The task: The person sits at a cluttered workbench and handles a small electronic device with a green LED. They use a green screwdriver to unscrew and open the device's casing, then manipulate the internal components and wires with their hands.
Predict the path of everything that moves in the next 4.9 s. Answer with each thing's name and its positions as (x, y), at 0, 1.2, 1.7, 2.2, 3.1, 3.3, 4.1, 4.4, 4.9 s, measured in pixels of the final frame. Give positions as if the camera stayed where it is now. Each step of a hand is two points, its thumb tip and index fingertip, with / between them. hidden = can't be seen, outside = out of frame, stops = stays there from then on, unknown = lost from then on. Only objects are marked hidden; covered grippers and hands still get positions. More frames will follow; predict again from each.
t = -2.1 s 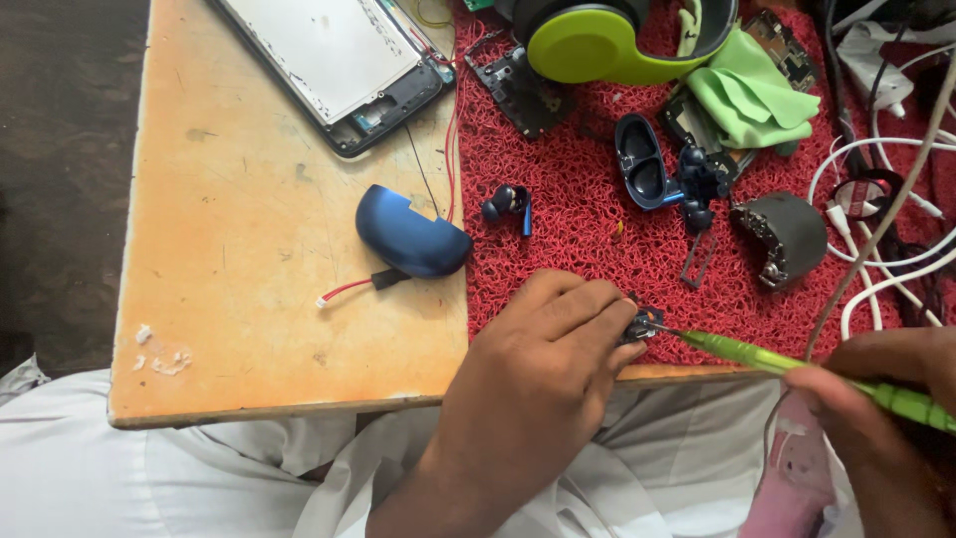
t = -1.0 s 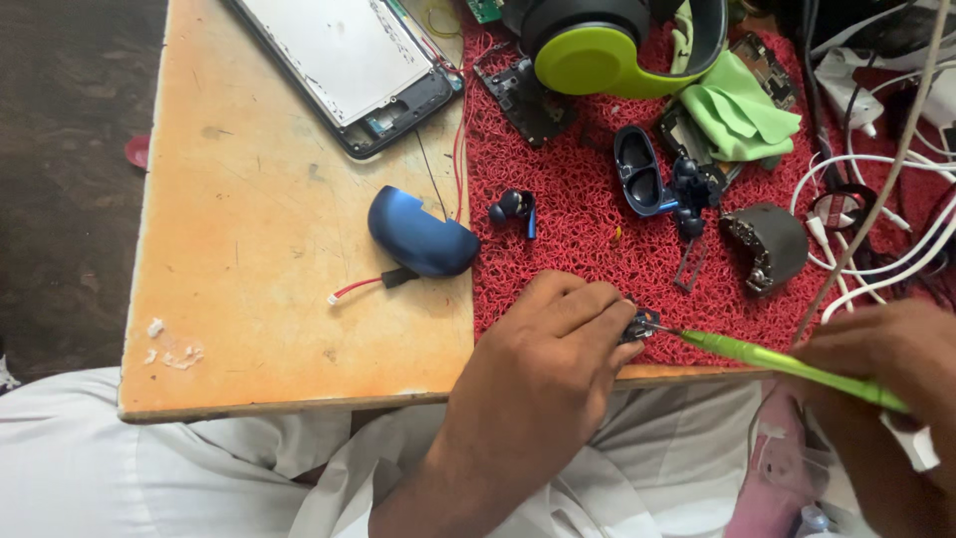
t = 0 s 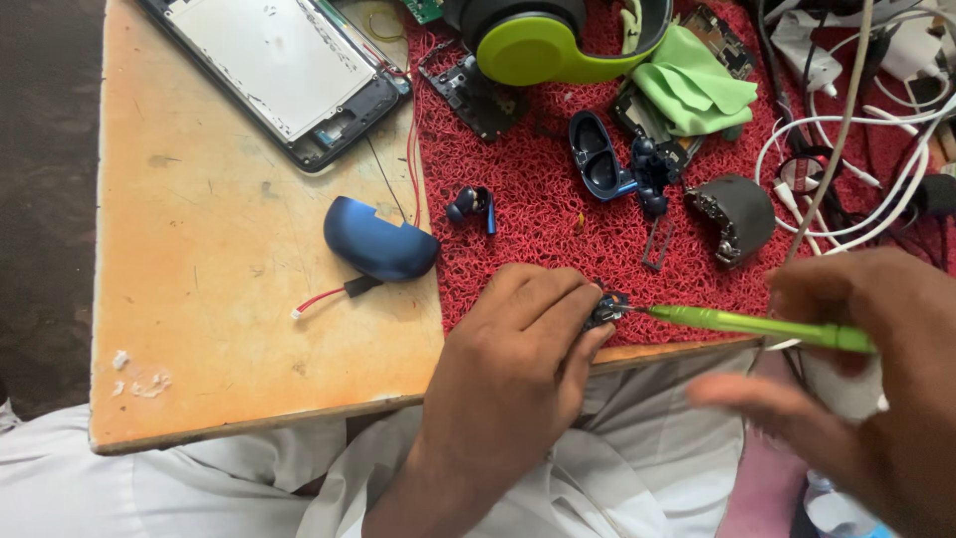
green precision screwdriver: (751, 324) (731, 329) (771, 320) (785, 318) (649, 296) (652, 296) (631, 295) (634, 299) (642, 321)
earbud case electronics module with green LED: (606, 309) (609, 306) (614, 303) (587, 303) (531, 493) stops
left hand: (602, 339)/(595, 295) (612, 334)/(609, 299) (620, 324)/(618, 300) (629, 323)/(620, 305) (610, 342)/(600, 335) (571, 528)/(571, 513) (287, 232)/(280, 213) (240, 244)/(239, 209) (522, 504)/(515, 457)
right hand: (726, 366)/(773, 301) (736, 360)/(764, 307) (745, 324)/(787, 261) (795, 316)/(843, 296) (653, 312)/(679, 317) (674, 307)/(698, 313) (645, 311)/(667, 310) (648, 315)/(674, 316) (674, 313)/(689, 315)

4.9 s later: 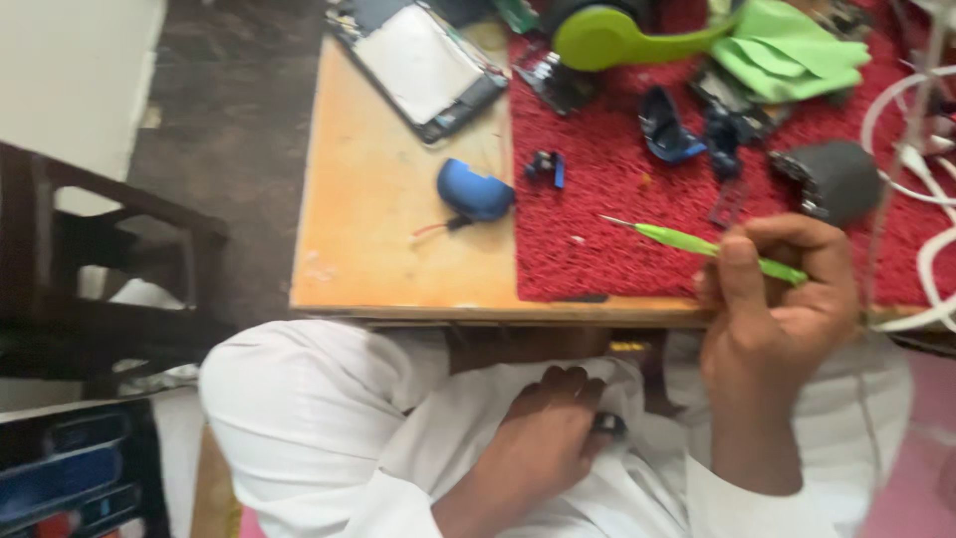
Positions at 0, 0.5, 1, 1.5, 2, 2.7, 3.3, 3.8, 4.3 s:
green precision screwdriver: (705, 248) (698, 244) (731, 241) (767, 279) (742, 307) (736, 308) (745, 315) (747, 303) (725, 308)
earbud case electronics module with green LED: (606, 427) (605, 422) (635, 364) (596, 222) (597, 233) (608, 236) (619, 239) (621, 233) (633, 239)
left hand: (601, 442)/(598, 399) (605, 440)/(602, 418) (602, 359)/(645, 317) (575, 154)/(618, 185) (581, 168)/(621, 199) (596, 170)/(628, 204) (608, 173)/(639, 213) (609, 173)/(641, 217) (612, 184)/(643, 224)
right hand: (736, 236)/(758, 242) (731, 233)/(748, 238) (771, 230)/(778, 236) (782, 299)/(795, 270) (756, 303)/(758, 293) (760, 318)/(750, 305) (758, 325)/(756, 309) (765, 311)/(756, 289) (750, 312)/(729, 331)

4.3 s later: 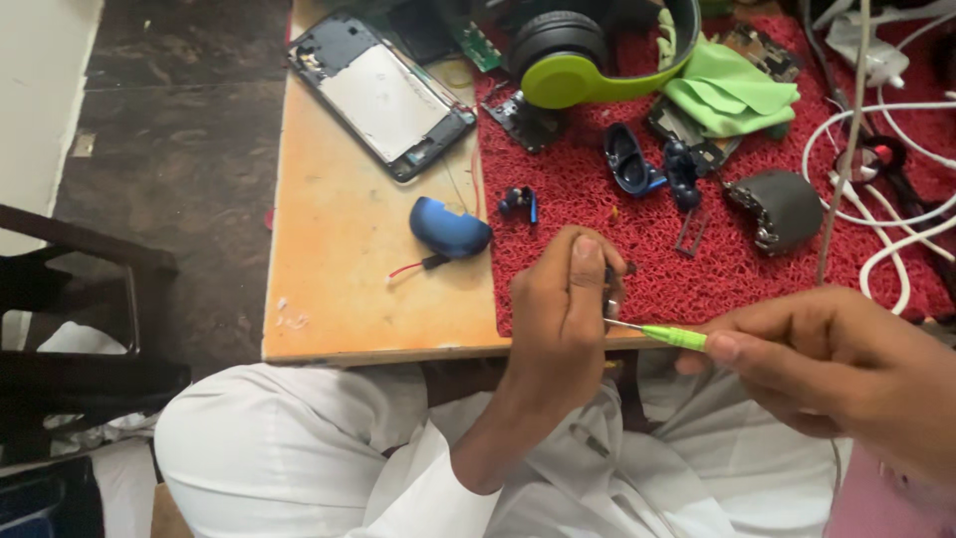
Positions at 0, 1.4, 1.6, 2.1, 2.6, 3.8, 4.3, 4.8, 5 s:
green precision screwdriver: (699, 342) (708, 334) (710, 335) (703, 333) (674, 328) (686, 325) (685, 325) (698, 319) (715, 316)
right hand: (723, 347)/(705, 364) (705, 359)/(684, 327) (708, 361)/(685, 317) (680, 359)/(681, 328) (702, 344)/(689, 349) (718, 333)/(715, 348) (709, 333)/(729, 350) (723, 320)/(706, 291) (728, 327)/(723, 289)

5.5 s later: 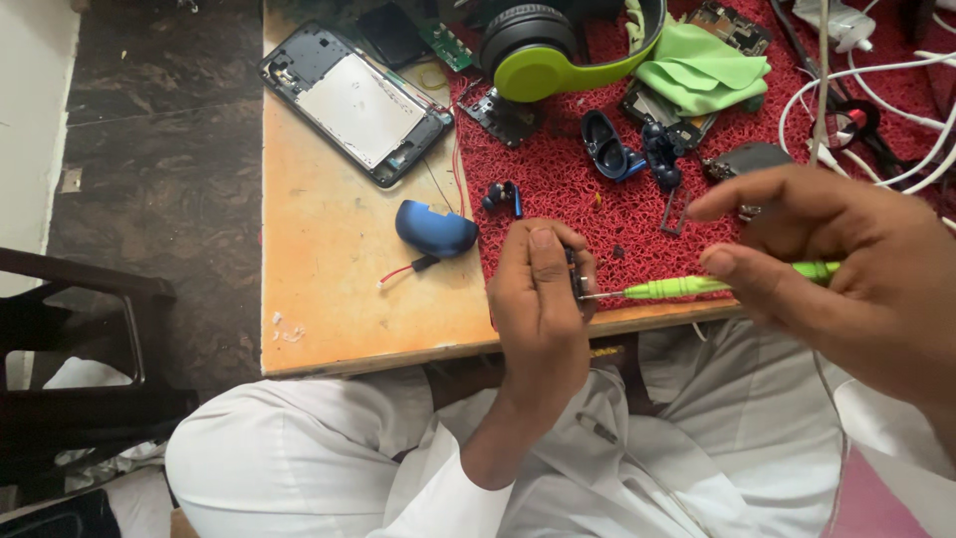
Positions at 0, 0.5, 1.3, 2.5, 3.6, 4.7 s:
green precision screwdriver: (705, 284) (702, 264) (701, 256) (684, 204) (685, 228) (651, 204)
earbud case electronics module with green LED: (575, 276) (570, 278) (565, 278) (343, 250) (577, 255) (628, 251)
left hand: (546, 230)/(580, 249) (538, 233)/(573, 250) (530, 232)/(564, 244) (379, 241)/(353, 232) (554, 203)/(592, 209) (630, 235)/(633, 207)
right hand: (725, 261)/(708, 216) (716, 265)/(717, 223) (729, 262)/(723, 228) (694, 203)/(710, 185) (680, 229)/(700, 218) (653, 255)/(651, 229)

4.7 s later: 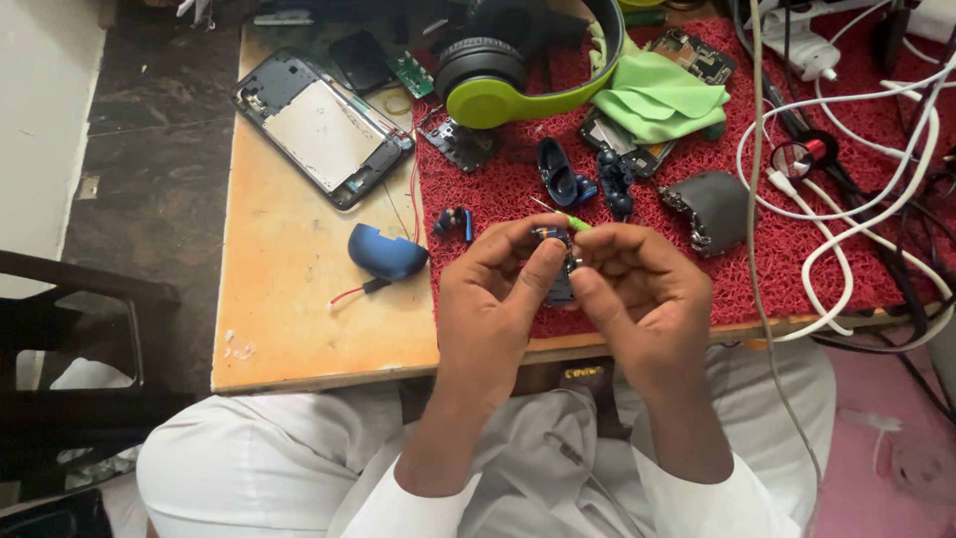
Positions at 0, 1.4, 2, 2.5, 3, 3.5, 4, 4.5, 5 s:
left hand: (554, 250)/(562, 223) (565, 298)/(551, 221) (566, 290)/(548, 215) (564, 290)/(546, 219) (564, 293)/(544, 223) (562, 296)/(544, 228) (553, 292)/(550, 242) (556, 290)/(538, 222) (561, 298)/(561, 230)
right hand: (584, 271)/(583, 245) (587, 268)/(582, 237) (575, 278)/(594, 243) (574, 281)/(581, 266) (574, 281)/(578, 262) (582, 281)/(585, 270) (581, 292)/(586, 267) (584, 292)/(592, 245) (587, 289)/(583, 247)

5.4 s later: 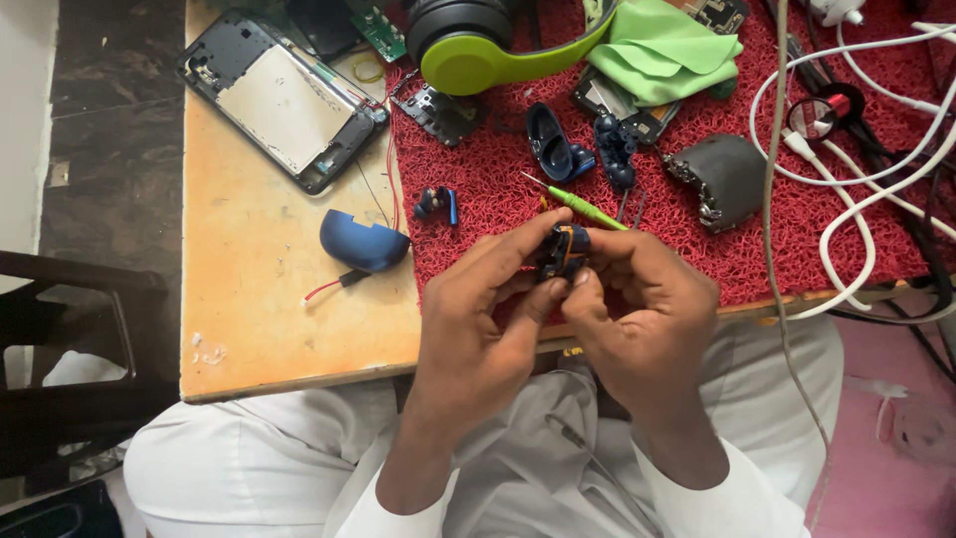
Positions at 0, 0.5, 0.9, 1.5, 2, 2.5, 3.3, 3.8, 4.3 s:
left hand: (559, 291)/(562, 214) (547, 286)/(552, 212) (536, 286)/(547, 219) (549, 288)/(556, 215) (558, 289)/(551, 201) (560, 290)/(557, 205) (553, 284)/(550, 199) (531, 255)/(525, 180) (494, 202)/(508, 150)
right hand: (581, 269)/(579, 238) (566, 275)/(577, 235) (555, 298)/(578, 257) (575, 284)/(583, 251) (591, 278)/(587, 249) (590, 278)/(583, 252) (590, 277)/(583, 254) (580, 260)/(576, 207) (597, 280)/(602, 212)

